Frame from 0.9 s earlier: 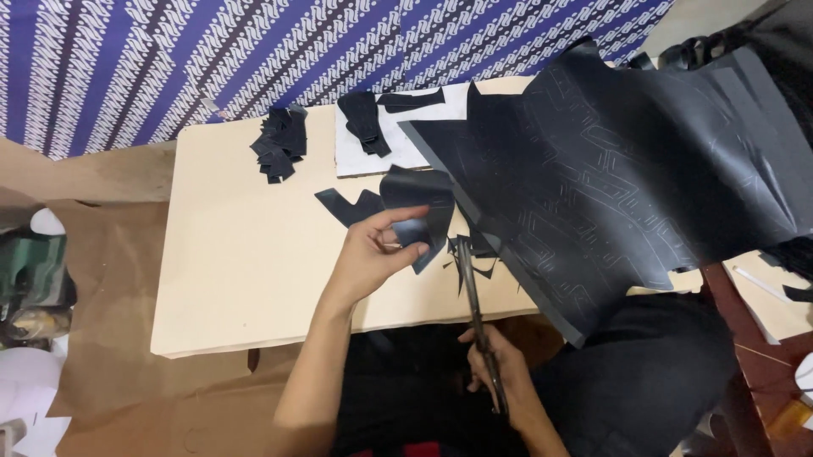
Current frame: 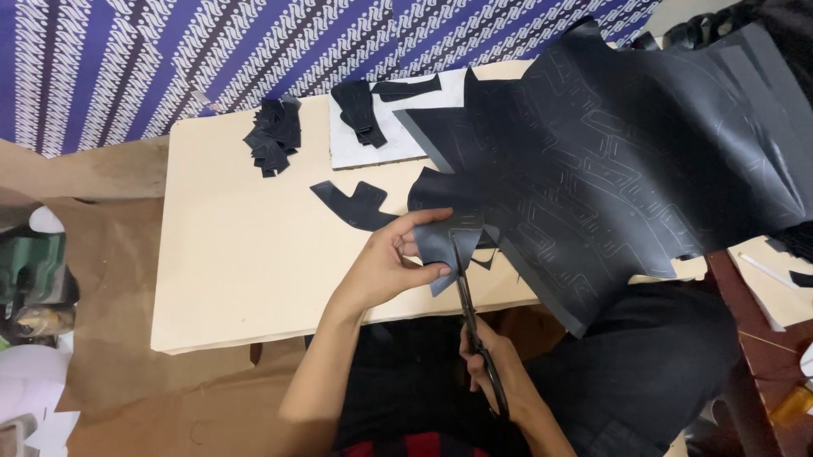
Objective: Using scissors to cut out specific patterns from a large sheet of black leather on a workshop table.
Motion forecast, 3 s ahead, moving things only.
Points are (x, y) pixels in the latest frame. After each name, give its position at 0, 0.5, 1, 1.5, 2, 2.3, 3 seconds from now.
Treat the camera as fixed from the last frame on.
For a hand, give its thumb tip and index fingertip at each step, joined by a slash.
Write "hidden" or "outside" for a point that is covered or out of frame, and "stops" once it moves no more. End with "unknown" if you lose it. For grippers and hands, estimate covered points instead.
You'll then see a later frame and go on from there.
large black scissors: (473, 328) (472, 330) (479, 330) (483, 331) (496, 356) (498, 361) (518, 359)
small marked black leather panel: (446, 225) (445, 225) (462, 235) (461, 236) (447, 233) (447, 236) (446, 240)
left hand: (449, 270)/(453, 215) (450, 272)/(451, 211) (457, 274)/(459, 209) (460, 277)/(456, 209) (445, 259)/(451, 223) (443, 264)/(450, 228) (446, 258)/(447, 243)
right hand: (472, 356)/(459, 351) (462, 352)/(468, 363) (485, 353)/(455, 351) (488, 354)/(471, 363) (506, 360)/(471, 371) (513, 360)/(465, 368) (525, 356)/(479, 368)

